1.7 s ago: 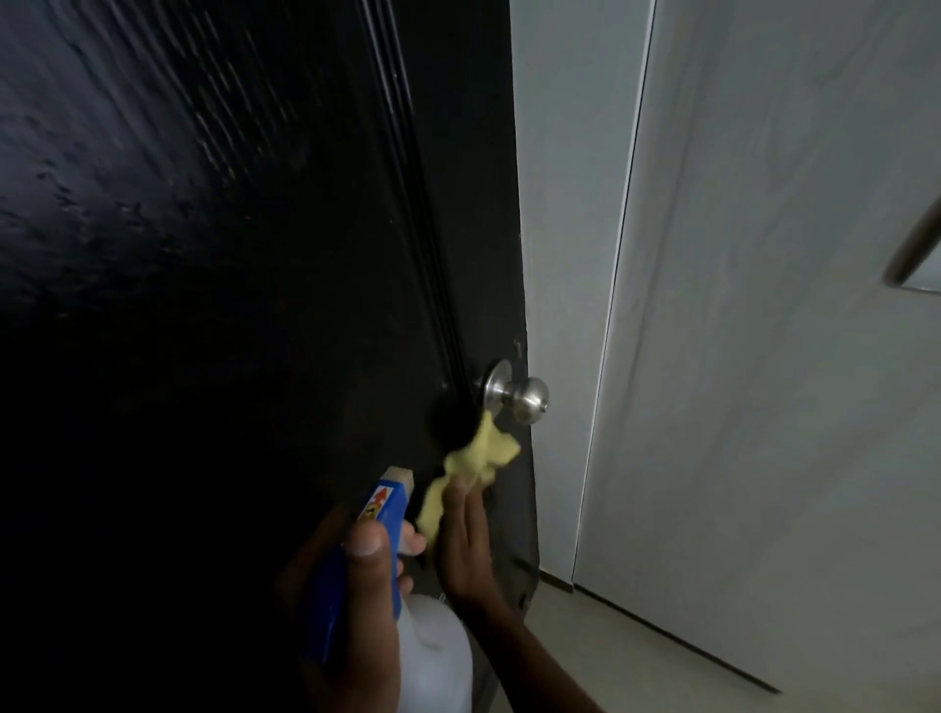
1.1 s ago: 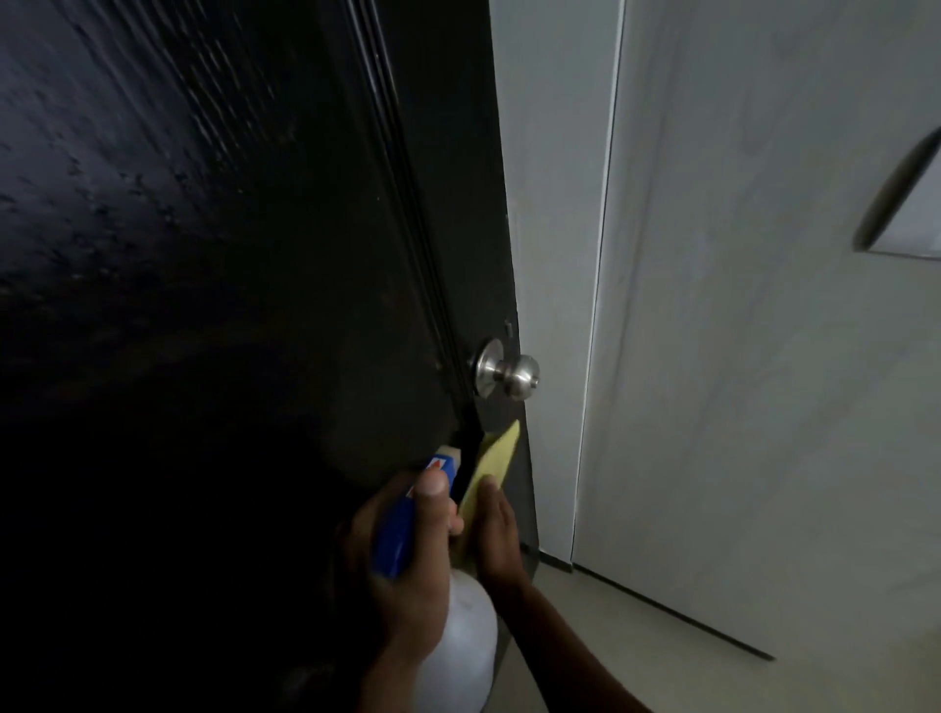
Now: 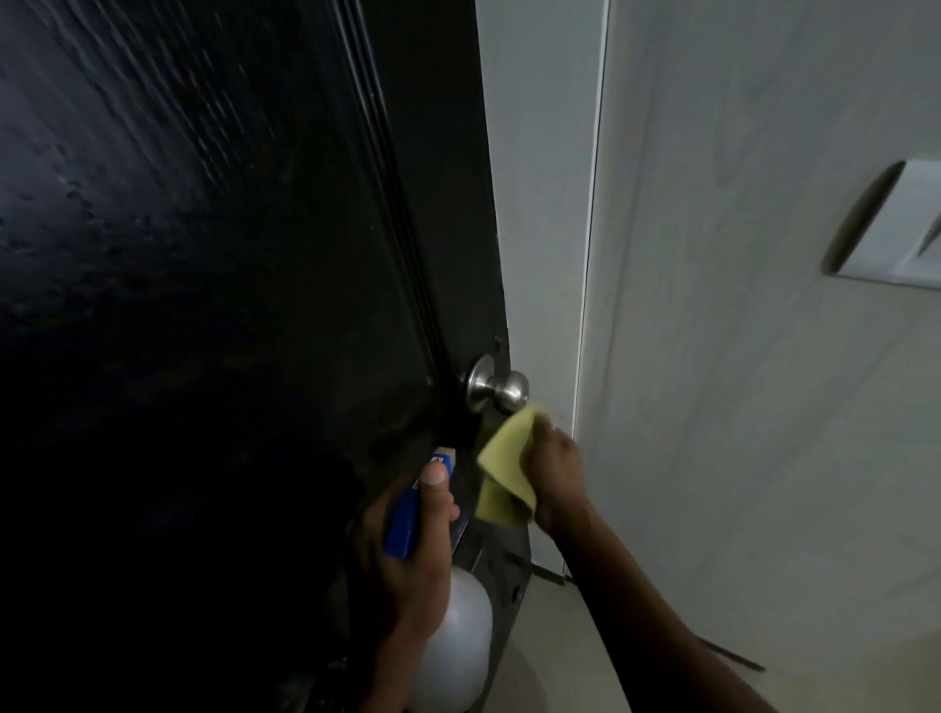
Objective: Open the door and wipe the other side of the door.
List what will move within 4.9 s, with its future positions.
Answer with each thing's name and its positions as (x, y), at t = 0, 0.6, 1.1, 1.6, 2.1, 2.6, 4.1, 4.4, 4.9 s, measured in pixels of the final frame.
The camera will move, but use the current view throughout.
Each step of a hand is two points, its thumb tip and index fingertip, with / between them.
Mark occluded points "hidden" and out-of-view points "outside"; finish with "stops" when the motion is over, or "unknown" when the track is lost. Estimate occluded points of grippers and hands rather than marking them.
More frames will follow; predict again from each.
white spray bottle with blue head: (441, 588) (475, 545) (470, 544) (463, 551) (463, 559) (431, 581) (430, 549) (425, 551) (410, 580)
yellow cloth: (509, 465) (549, 404) (471, 404) (483, 427) (521, 409) (497, 407) (463, 404) (512, 550) (499, 481)
left hand: (423, 477)/(455, 502) (468, 438)/(474, 477) (453, 451)/(458, 476) (450, 455)/(459, 474) (455, 458)/(458, 472) (424, 477)/(443, 495) (388, 444)/(436, 461) (382, 454)/(433, 477) (373, 485)/(424, 509)
right hand: (545, 414)/(524, 433) (565, 393)/(535, 419) (448, 464)/(460, 416) (479, 451)/(480, 436) (480, 416)/(463, 430) (494, 404)/(478, 395) (445, 461)/(456, 411) (534, 520)/(509, 529) (490, 474)/(477, 482)

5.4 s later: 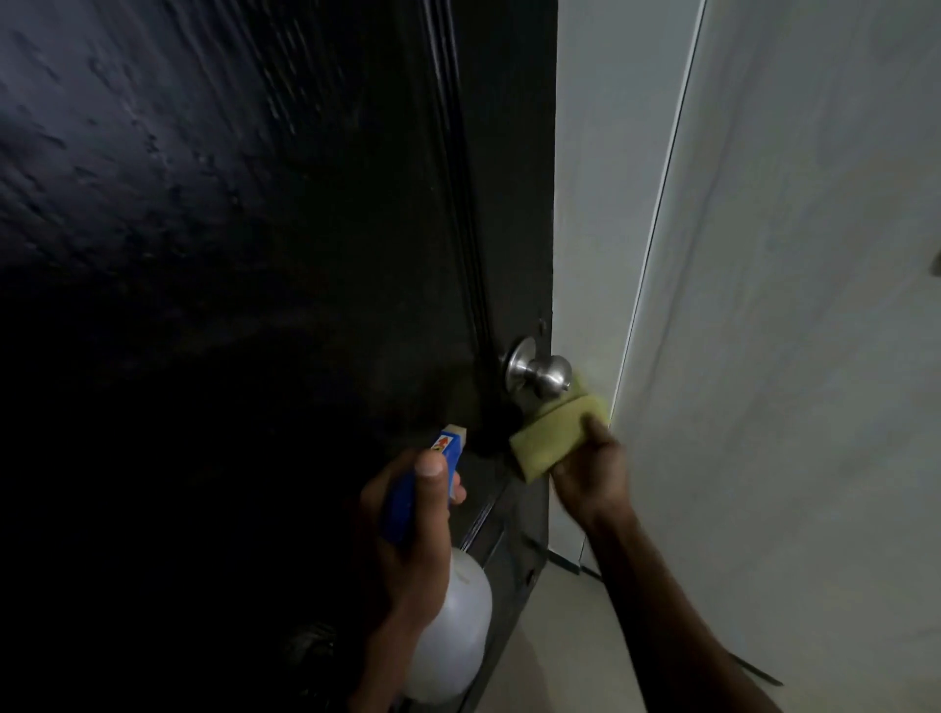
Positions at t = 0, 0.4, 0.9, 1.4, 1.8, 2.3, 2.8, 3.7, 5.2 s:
white spray bottle with blue head: (441, 567) (441, 572) (444, 574) (453, 577) (451, 575) (452, 564) (462, 555) (473, 552) (472, 552)
yellow cloth: (556, 432) (533, 358) (526, 372) (520, 372) (525, 348) (541, 359) (615, 392) (516, 369) (541, 352)
left hand: (413, 463)/(458, 486) (412, 464)/(455, 475) (405, 467)/(452, 461) (429, 450)/(457, 475) (422, 452)/(462, 469) (408, 452)/(456, 456) (412, 446)/(457, 461) (425, 432)/(454, 456) (419, 436)/(453, 453)
right hand: (582, 419)/(560, 404) (508, 407)/(520, 389) (533, 348)/(544, 362) (523, 385)/(537, 367) (526, 379)/(533, 352) (544, 351)/(539, 323) (639, 349)/(614, 357) (545, 398)/(536, 346) (545, 393)/(532, 382)

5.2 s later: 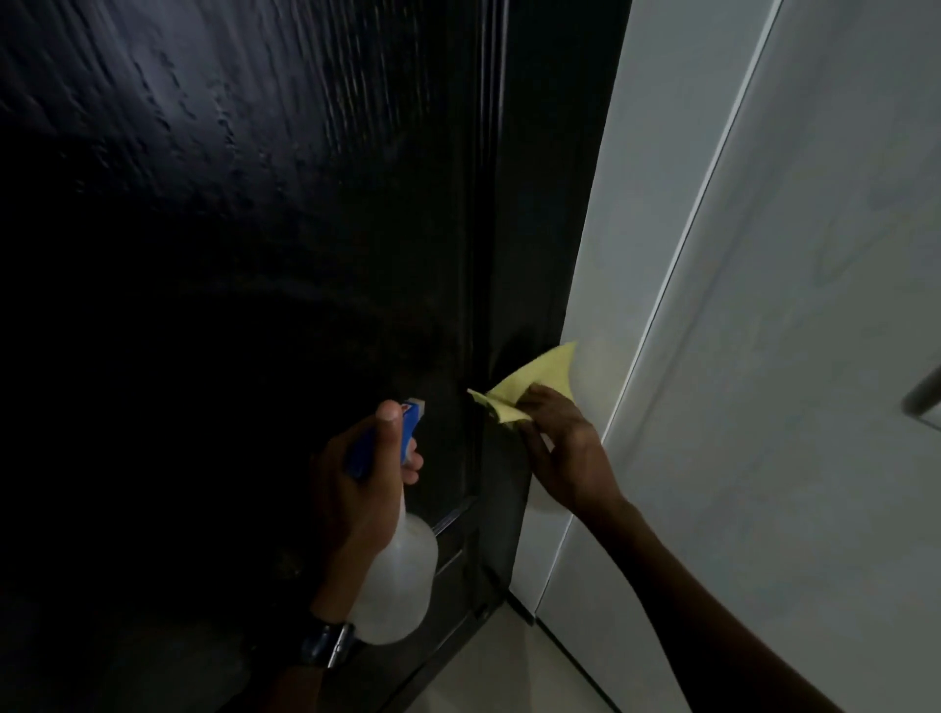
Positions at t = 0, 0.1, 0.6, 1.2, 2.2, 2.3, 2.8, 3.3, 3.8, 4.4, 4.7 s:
white spray bottle with blue head: (397, 529) (396, 526) (396, 532) (395, 537) (384, 546) (384, 547) (386, 549) (379, 546) (382, 550) stops
yellow cloth: (529, 385) (516, 408) (523, 410) (529, 388) (510, 378) (517, 375) (527, 416) (523, 421) (509, 374) (497, 474) (483, 467)
right hand: (522, 423)/(515, 411) (531, 434)/(530, 444) (495, 457)/(495, 441) (538, 382)/(532, 389) (506, 406)/(518, 390) (513, 392)/(525, 389) (522, 384)/(533, 396) (538, 448)/(534, 412) (505, 419)/(516, 390) (530, 453)/(518, 438) (524, 458)/(509, 441)

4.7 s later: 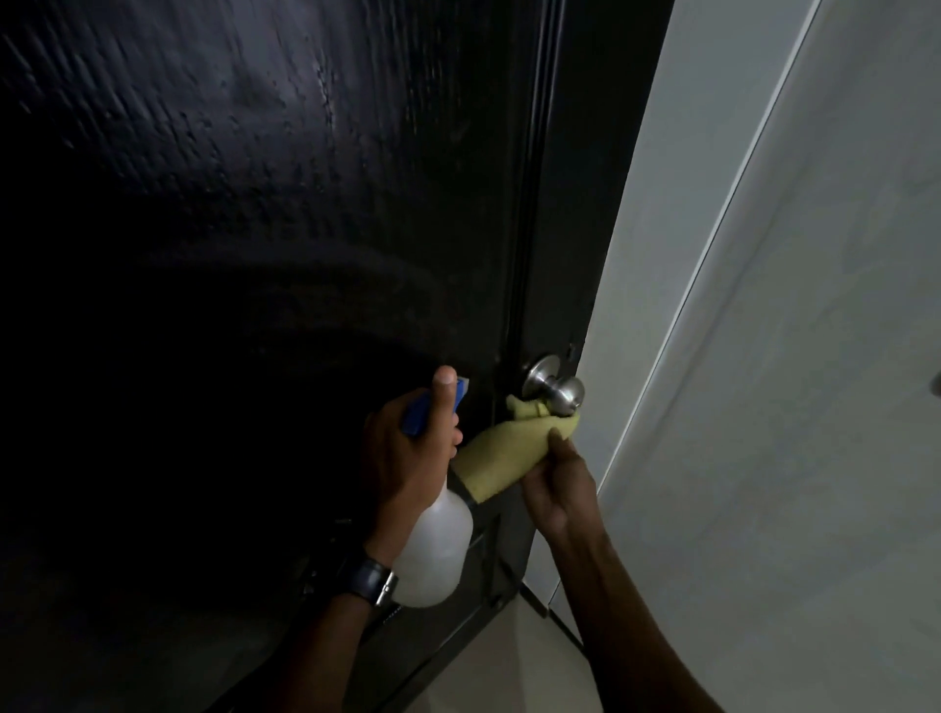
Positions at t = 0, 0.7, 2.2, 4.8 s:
white spray bottle with blue head: (437, 501) (437, 498) (462, 485) hidden
yellow cloth: (512, 447) (564, 302) (568, 200) hidden
right hand: (553, 439)/(537, 423) (585, 269)/(566, 254) (534, 224)/(567, 182) unknown

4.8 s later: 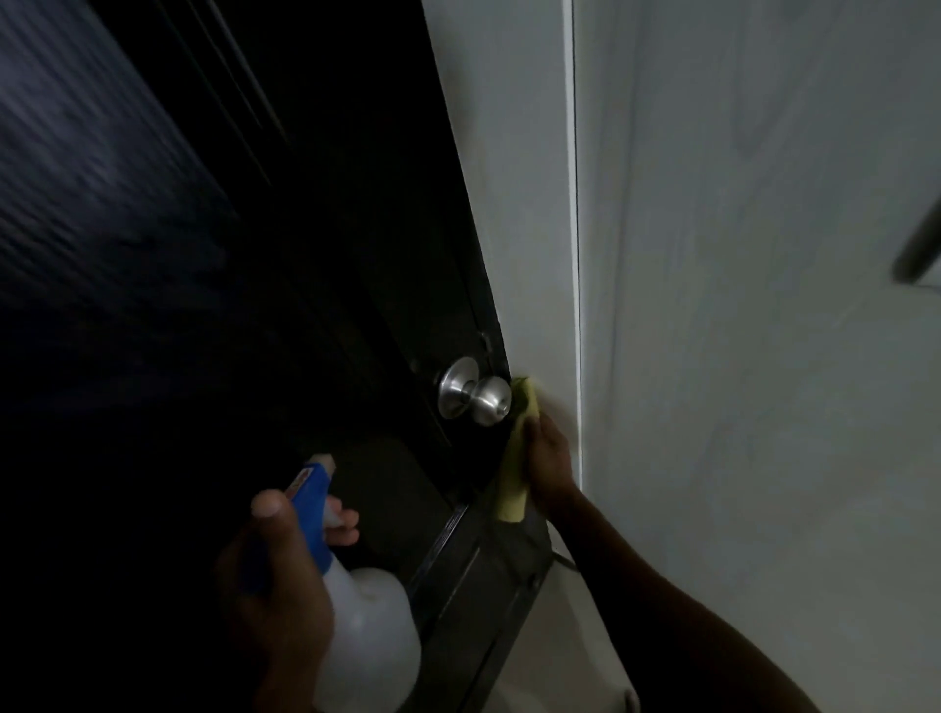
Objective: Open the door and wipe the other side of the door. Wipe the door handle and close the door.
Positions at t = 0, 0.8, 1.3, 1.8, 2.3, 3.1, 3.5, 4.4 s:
white spray bottle with blue head: hidden (462, 710) outside outside outside outside outside outside
yellow cloth: hidden (577, 555) (706, 701) outside outside outside outside outside
dark wooden door with silver knob: (235, 350) (235, 350) (235, 350) (235, 350) (235, 350) (235, 350) (235, 350) (138, 590)

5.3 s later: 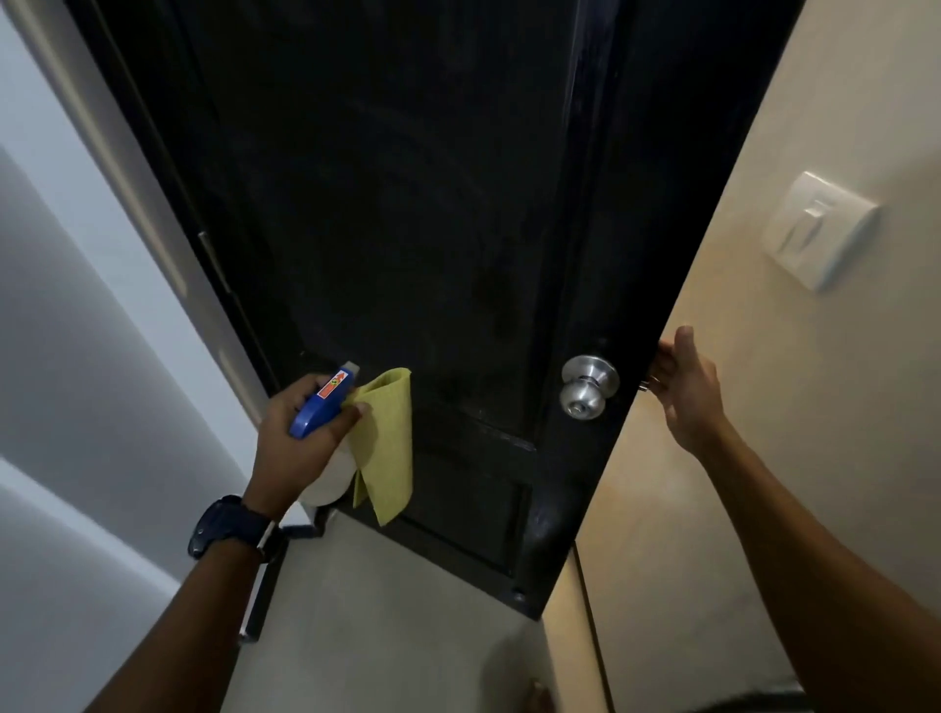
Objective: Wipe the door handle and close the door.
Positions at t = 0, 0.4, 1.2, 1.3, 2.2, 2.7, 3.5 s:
white spray bottle with blue head: (324, 438) (256, 652) outside outside outside outside hidden
yellow cloth: (382, 444) (338, 628) outside outside (315, 574) (306, 571) (360, 600)
dark wooden door with silver knob: (434, 265) (424, 373) hidden hidden hidden (52, 282) outside
left hand: (364, 408)/(356, 380) (313, 601)/(300, 552) outside outside unknown
right hand: (681, 323)/(637, 340) (649, 437)/(604, 453) outside outside (295, 574)/(268, 567) (187, 644)/(230, 649) (270, 704)/outside

